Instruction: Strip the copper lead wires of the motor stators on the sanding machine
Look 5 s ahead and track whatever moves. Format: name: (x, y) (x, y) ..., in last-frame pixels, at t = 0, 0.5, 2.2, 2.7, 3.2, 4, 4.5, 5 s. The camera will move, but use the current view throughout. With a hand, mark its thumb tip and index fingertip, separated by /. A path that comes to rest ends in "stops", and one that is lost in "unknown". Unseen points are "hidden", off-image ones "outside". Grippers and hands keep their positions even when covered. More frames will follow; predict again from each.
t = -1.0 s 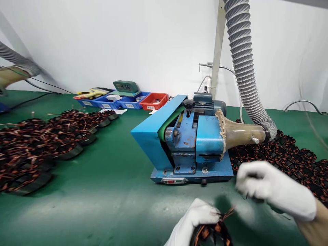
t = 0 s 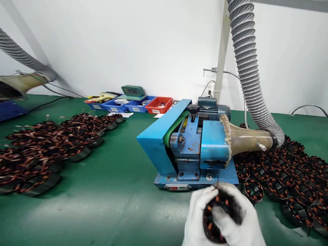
copper-wound motor stator: (221, 217) (214, 182) hidden (215, 230) (217, 237) (213, 183) (217, 184) (218, 238)
left hand: (229, 219)/(215, 192) (209, 167)/(210, 168) unknown
right hand: (217, 199)/(215, 189) (216, 168)/(209, 169) (254, 187)/(248, 184) outside/(222, 220) (237, 203)/(235, 192) (214, 174)/(210, 171) (220, 178)/(215, 173) (219, 234)/(221, 220)

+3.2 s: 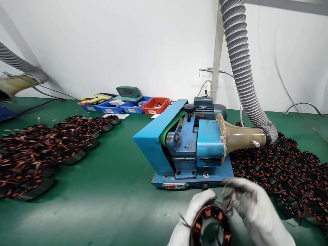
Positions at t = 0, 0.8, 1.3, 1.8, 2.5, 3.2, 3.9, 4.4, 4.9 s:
copper-wound motor stator: (211, 228) (208, 179) (213, 180) (212, 230) (215, 237) (209, 180) (211, 219) (203, 232) (206, 221)
left hand: (208, 203)/(213, 200) (221, 188)/(206, 168) (226, 189)/(210, 169) (207, 209)/(210, 200) (212, 217)/(213, 212) (213, 174)/(207, 167) unknown
right hand: (229, 195)/(228, 186) (210, 170)/(205, 168) (214, 174)/(210, 170) (213, 226)/(216, 213) (240, 171)/(237, 170) (210, 170)/(206, 167) (214, 205)/(210, 197) (241, 186)/(233, 195) (225, 176)/(222, 172)

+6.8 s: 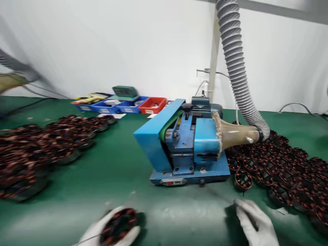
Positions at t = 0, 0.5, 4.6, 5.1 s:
copper-wound motor stator: (243, 180) (224, 218) (221, 216) (216, 207)
right hand: (237, 208)/(234, 203) (230, 232)/(221, 215) (224, 188)/(224, 196) unknown

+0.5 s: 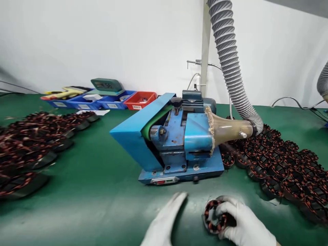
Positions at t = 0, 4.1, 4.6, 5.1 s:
copper-wound motor stator: (217, 216) (211, 222) (207, 211) (203, 202)
right hand: (223, 229)/(214, 213) (215, 189)/(216, 197) unknown

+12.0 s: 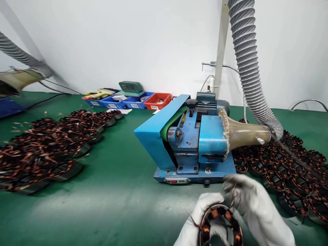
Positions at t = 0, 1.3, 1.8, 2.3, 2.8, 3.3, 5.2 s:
copper-wound motor stator: (220, 230) (216, 194) (215, 174) (216, 225) (221, 233) (222, 224) (218, 213)
right hand: (237, 193)/(232, 180) (217, 185)/(213, 177) (215, 167)/(211, 162) (231, 216)/(228, 209) (230, 195)/(232, 196) (232, 173)/(232, 173) unknown

